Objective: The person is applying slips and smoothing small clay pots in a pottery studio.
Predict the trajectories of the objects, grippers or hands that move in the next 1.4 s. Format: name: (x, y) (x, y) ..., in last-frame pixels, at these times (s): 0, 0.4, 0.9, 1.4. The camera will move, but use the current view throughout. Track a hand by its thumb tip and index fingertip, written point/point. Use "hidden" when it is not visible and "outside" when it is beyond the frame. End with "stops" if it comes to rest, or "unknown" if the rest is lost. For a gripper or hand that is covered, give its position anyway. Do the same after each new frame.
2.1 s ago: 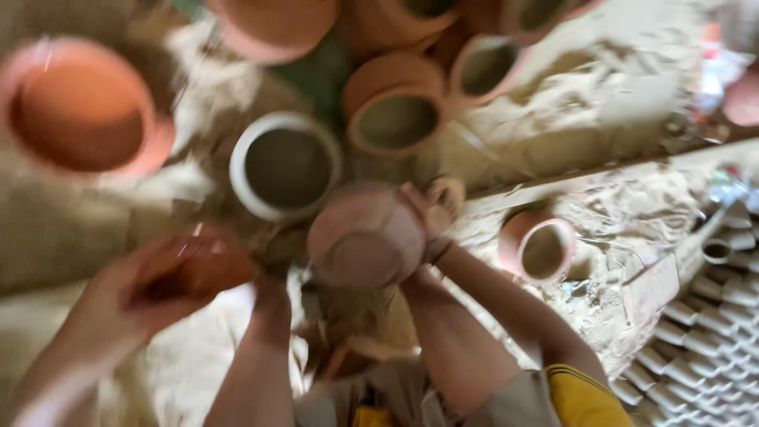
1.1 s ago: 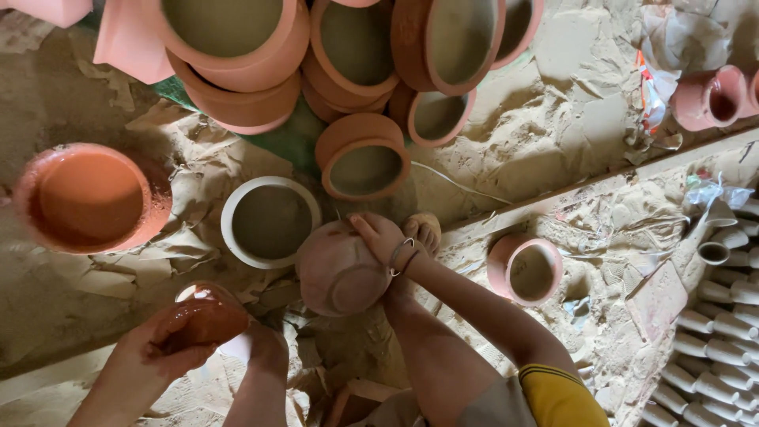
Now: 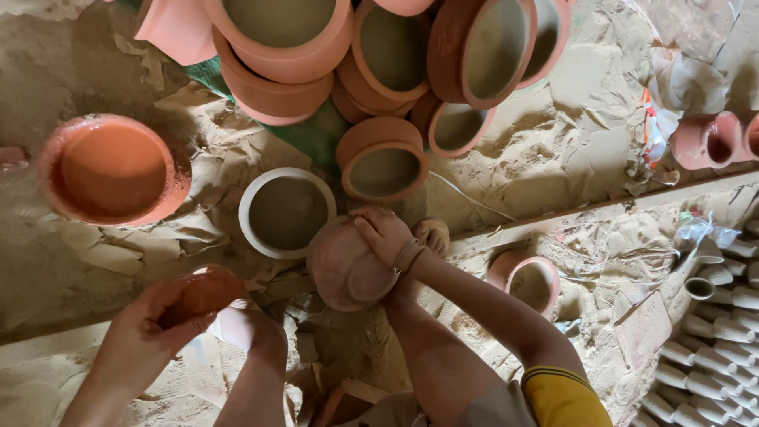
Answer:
small clay pot: (352, 261) (361, 257) (350, 268) (334, 275)
red slip-soaked cloth: (202, 295) (188, 290) (176, 292) (114, 292)
left hand: (208, 321)/(202, 287) (198, 310)/(191, 279) (182, 313)/(177, 289) (95, 293)/(109, 277)
right hand: (355, 227)/(350, 213) (319, 294)/(312, 267) (333, 277)/(322, 244) (325, 270)/(318, 244)

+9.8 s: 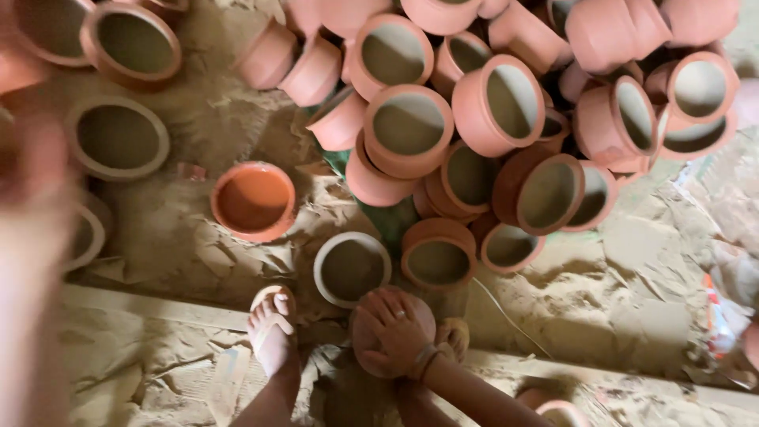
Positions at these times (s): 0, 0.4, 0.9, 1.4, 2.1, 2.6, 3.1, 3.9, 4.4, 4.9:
small clay pot: (391, 332) (391, 335) (392, 323) (395, 323) (395, 322) (394, 318) (416, 328) (435, 312) (425, 311) (412, 300)
red slip-soaked cloth: hidden (267, 212) (262, 209) (258, 210) (266, 223) (269, 208) (273, 223) (281, 252) (350, 263) (338, 256)
left hand: (101, 136)/(67, 109) (274, 220)/(271, 221) (277, 216)/(266, 217) (267, 219)/(265, 212) (270, 207)/(259, 189) (280, 197)/(274, 194) (285, 196)/(273, 196) (251, 224)/(291, 227) (361, 274)/(352, 241) (349, 264)/(348, 236)
right hand: (365, 359)/(362, 310) (366, 334)/(366, 301) (375, 313)/(375, 292) (380, 312)/(381, 295) (381, 312)/(383, 294) (382, 310)/(383, 291) (437, 287)/(430, 290) (473, 298)/(444, 305) (501, 303)/(459, 297) (487, 306)/(449, 280)

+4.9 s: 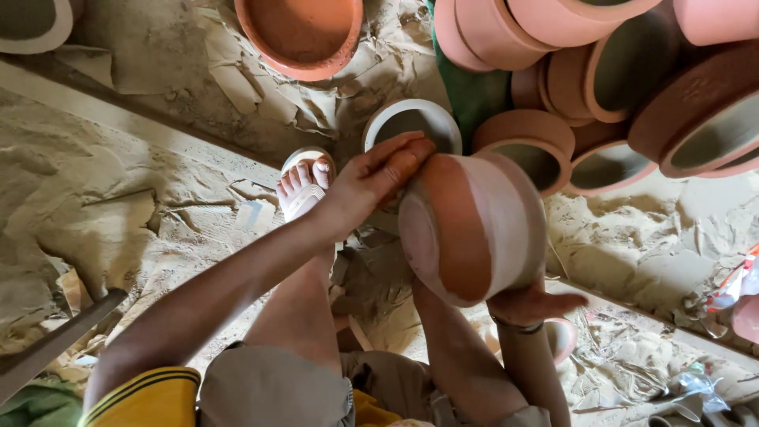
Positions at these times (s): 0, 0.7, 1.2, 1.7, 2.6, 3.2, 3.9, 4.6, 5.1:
small clay pot: (472, 228) (458, 224) (475, 227) (448, 226) (458, 214) (454, 235) (460, 239) (475, 240) (487, 241)
red slip-soaked cloth: (410, 160) (411, 160) (393, 181) (409, 158) (419, 168) (409, 161) (430, 198) (446, 275) (442, 226)
left hand: (423, 178)/(436, 133) (410, 182)/(418, 142) (400, 172)/(418, 133) (408, 179)/(420, 149) (419, 180)/(437, 129) (410, 178)/(426, 140) (435, 235)/(469, 197) (432, 294)/(475, 257) (437, 268)/(477, 231)
right hand: (582, 291)/(526, 216) (563, 276)/(500, 235) (583, 284)/(499, 225) (532, 254)/(492, 219) (561, 242)/(480, 217) (554, 269)/(497, 218) (548, 263)/(491, 221) (565, 280)/(514, 221) (562, 283)/(505, 221)

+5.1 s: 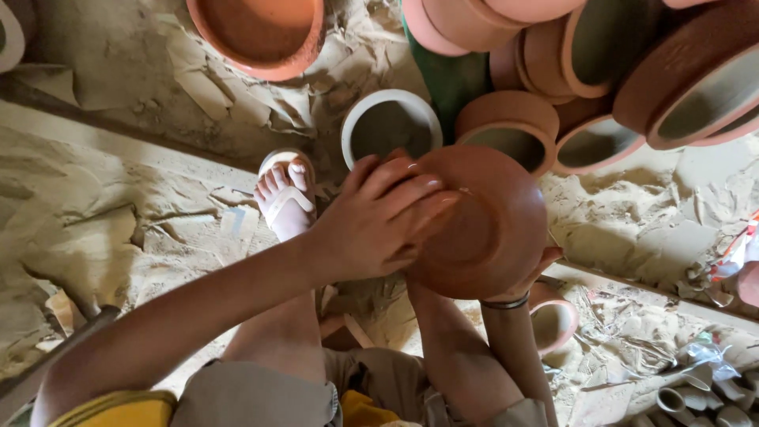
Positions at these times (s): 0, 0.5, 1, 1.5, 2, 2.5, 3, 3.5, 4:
small clay pot: (474, 222) (479, 226) (475, 224) (464, 213) (421, 233) (415, 230) (407, 217) (403, 223) (400, 246)
red slip-soaked cloth: (417, 213) (414, 214) (411, 215) (419, 266) (360, 178) hidden hidden hidden (334, 178)
left hand: (418, 257)/(453, 215) (413, 288)/(449, 239) (402, 252)/(436, 208) (405, 294)/(435, 244) (365, 194)/(377, 151) (401, 259)/(430, 247) (394, 263)/(425, 244) (389, 220)/(410, 195) (356, 159)/(367, 152)
right hand: (554, 257)/(492, 199) (561, 257)/(487, 196) (567, 252)/(494, 197) (559, 270)/(506, 207) (448, 238)/(428, 244) (484, 259)/(418, 251) (514, 238)/(411, 233) (510, 273)/(424, 260) (539, 269)/(422, 250)

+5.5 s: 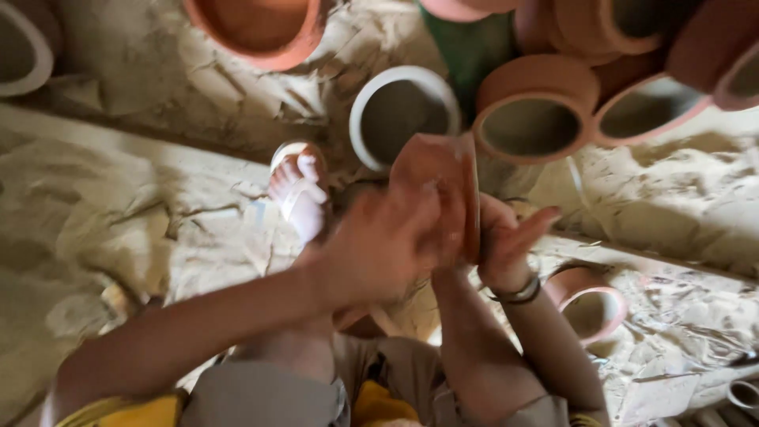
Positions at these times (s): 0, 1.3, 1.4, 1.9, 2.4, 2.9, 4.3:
small clay pot: (439, 199) (432, 212) (431, 212) (428, 211) (415, 230) (415, 232) (437, 213)
red slip-soaked cloth: hidden (395, 197) (415, 218) (399, 186) (383, 156) (381, 165) hidden
left hand: (412, 245)/(446, 225) (387, 242)/(423, 217) (391, 255)/(429, 229) (430, 247)/(447, 230) (394, 161)/(405, 150) (397, 175)/(407, 160) (430, 222)/(449, 200)
right hand: (554, 226)/(443, 218) (533, 231)/(442, 215) (526, 231)/(437, 217) (538, 233)/(436, 236) (561, 269)/(439, 256) (538, 259)/(450, 248) (541, 244)/(443, 226)

